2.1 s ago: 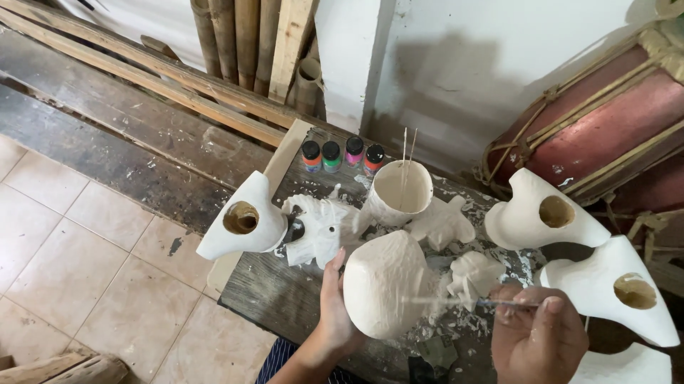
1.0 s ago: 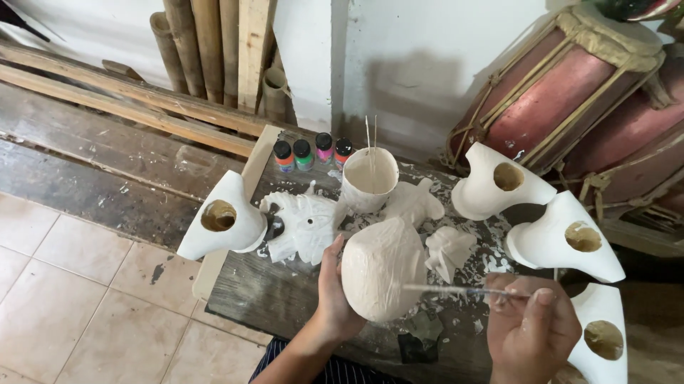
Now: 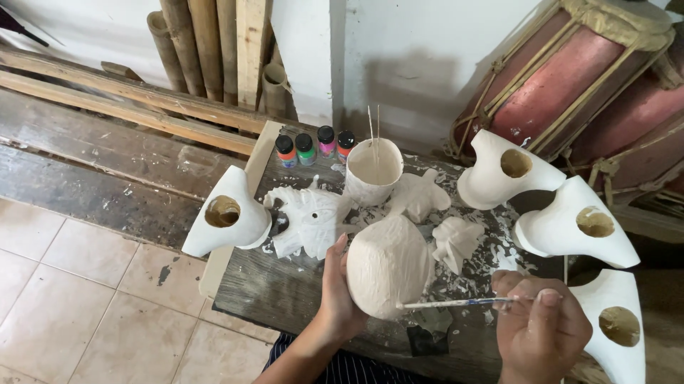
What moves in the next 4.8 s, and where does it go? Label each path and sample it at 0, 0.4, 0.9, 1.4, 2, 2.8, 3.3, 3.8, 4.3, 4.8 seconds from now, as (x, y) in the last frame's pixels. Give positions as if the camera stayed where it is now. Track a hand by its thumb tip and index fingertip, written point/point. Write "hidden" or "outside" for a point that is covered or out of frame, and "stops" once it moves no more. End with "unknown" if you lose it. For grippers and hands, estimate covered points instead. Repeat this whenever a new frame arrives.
white carved puppet head: (389, 268) (390, 268) (390, 267) (390, 265) (389, 264) (387, 264) (382, 262) (363, 261) stops
thin paintbrush: (470, 302) (470, 308) (478, 284) (473, 294) (473, 275) (467, 298) (467, 291) (472, 207) (380, 164) (423, 168)
left hand: (339, 239)/(390, 236) (341, 239)/(390, 239) (343, 240)/(386, 235) (343, 241)/(379, 228) (342, 242)/(378, 225) (339, 242)/(378, 230) (333, 241)/(375, 231) (317, 242)/(358, 234) (317, 244)/(352, 232) (314, 245)/(336, 223)
right hand: (550, 292)/(518, 298) (546, 301)/(520, 310) (548, 294)/(519, 296) (553, 296)/(519, 303) (550, 285)/(515, 284) (542, 285)/(508, 291) (540, 282)/(509, 288) (532, 207)/(508, 211) (379, 160)/(376, 158) (469, 165)/(453, 169)

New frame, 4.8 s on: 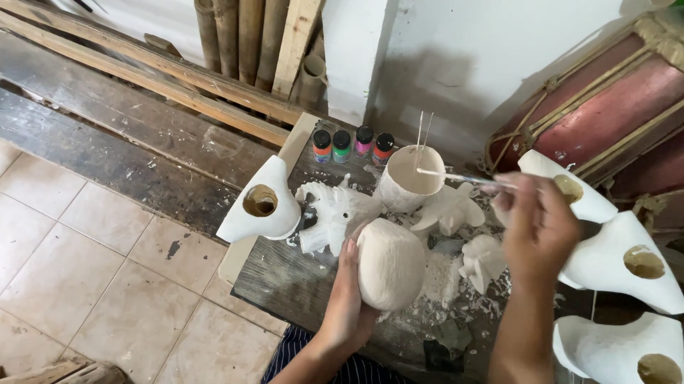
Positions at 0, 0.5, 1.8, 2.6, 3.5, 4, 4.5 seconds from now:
white carved puppet head: (390, 265) (403, 265) stops
thin paintbrush: (471, 179) (475, 279) (477, 294) (474, 298) (483, 285) (476, 301) (492, 272)
left hand: (349, 243)/(370, 223) (366, 246)/(377, 221) (368, 248)/(377, 219) (373, 249)/(371, 216) (376, 259)/(365, 219) (370, 252)/(369, 218) (369, 253)/(374, 221)
right hand: (522, 182)/(503, 185) (550, 283)/(519, 284) (549, 285)/(520, 290) (554, 289)/(523, 294) (560, 298)/(526, 299) (555, 296)/(523, 298) (576, 287)/(539, 286)

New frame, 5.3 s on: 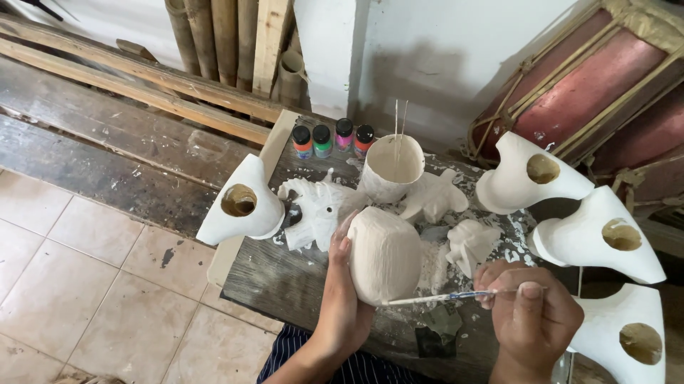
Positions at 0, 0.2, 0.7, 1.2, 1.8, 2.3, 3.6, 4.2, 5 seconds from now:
white carved puppet head: (385, 256) (384, 257) (381, 257) (377, 255) (365, 256) (361, 250) (372, 251) stops
thin paintbrush: (457, 295) (457, 287) (463, 274) (469, 284) (401, 155) (415, 153) (459, 252) (456, 251) (446, 274)
left hand: (343, 240)/(357, 212) (340, 237)/(360, 212) (335, 240)/(367, 224) (331, 236)/(376, 221) (332, 236)/(365, 228) (331, 228)/(363, 219) (342, 233)/(378, 224) stops
right hand: (533, 284)/(501, 285) (535, 287)/(503, 287) (545, 279)/(512, 279) (548, 269)/(516, 276) (401, 149)/(401, 150) (429, 144)/(421, 144) (528, 253)/(492, 268) (526, 247)/(499, 252) (522, 264)/(492, 269)

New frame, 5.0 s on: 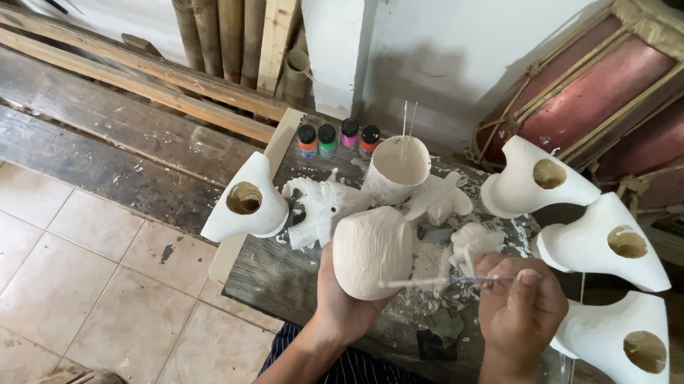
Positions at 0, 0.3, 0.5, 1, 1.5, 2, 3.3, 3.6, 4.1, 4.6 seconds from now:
thin paintbrush: (451, 281) (454, 285) (455, 277) (454, 280) (445, 289) (463, 256) (455, 292) (462, 274) (464, 288) (464, 266)
right hand: (529, 272)/(498, 276) (533, 280)/(504, 283) (536, 277)/(503, 282) (531, 278)/(499, 284) (522, 283)/(492, 289) (539, 262)/(507, 264) (530, 262)/(500, 275) (538, 260)/(509, 268) (540, 264)/(514, 275) (541, 259)/(508, 265)

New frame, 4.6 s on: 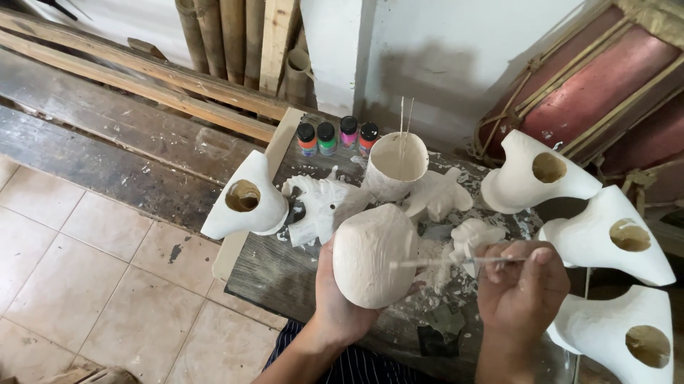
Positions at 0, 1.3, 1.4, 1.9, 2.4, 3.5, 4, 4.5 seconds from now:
thin paintbrush: (463, 261) (465, 286) (467, 263) (493, 204) (400, 165) (465, 266) (462, 290) (468, 280)
left hand: (337, 234)/(387, 218) (335, 234)/(364, 204) (335, 235)/(363, 206) (324, 237)/(338, 207) (326, 247)/(324, 210) (352, 260)/(329, 213) (349, 268)/(322, 215) (356, 276)/(324, 217)
right hand: (540, 253)/(507, 259) (548, 271)/(511, 278) (549, 270)/(513, 271) (567, 211)/(538, 214) (395, 161)/(399, 165) (552, 257)/(518, 264) (550, 272)/(518, 280) (554, 271)/(520, 279)

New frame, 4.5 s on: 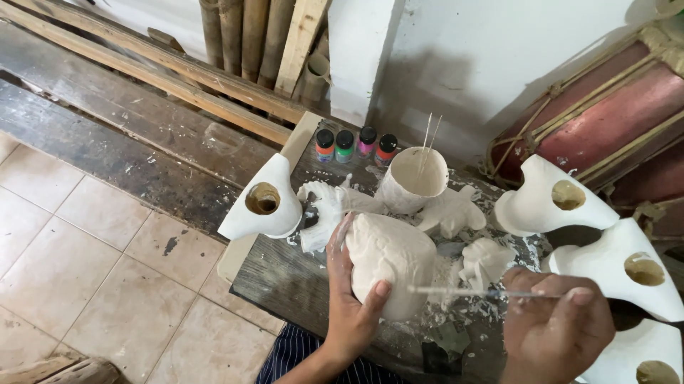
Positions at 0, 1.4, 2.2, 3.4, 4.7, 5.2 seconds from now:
thin paintbrush: (489, 293) (498, 306) (494, 307) (473, 310) (470, 288) (485, 273)
left hand: (384, 282)/(349, 220) (390, 285)/(354, 219) (377, 286)/(353, 217) (365, 260)/(353, 211) (365, 251)/(351, 215) (364, 252)/(359, 215)
right hand: (580, 291)/(541, 296) (600, 307)/(568, 310) (587, 289)/(546, 296) (560, 293)/(524, 297) (550, 276)/(517, 281) (569, 273)/(532, 275)

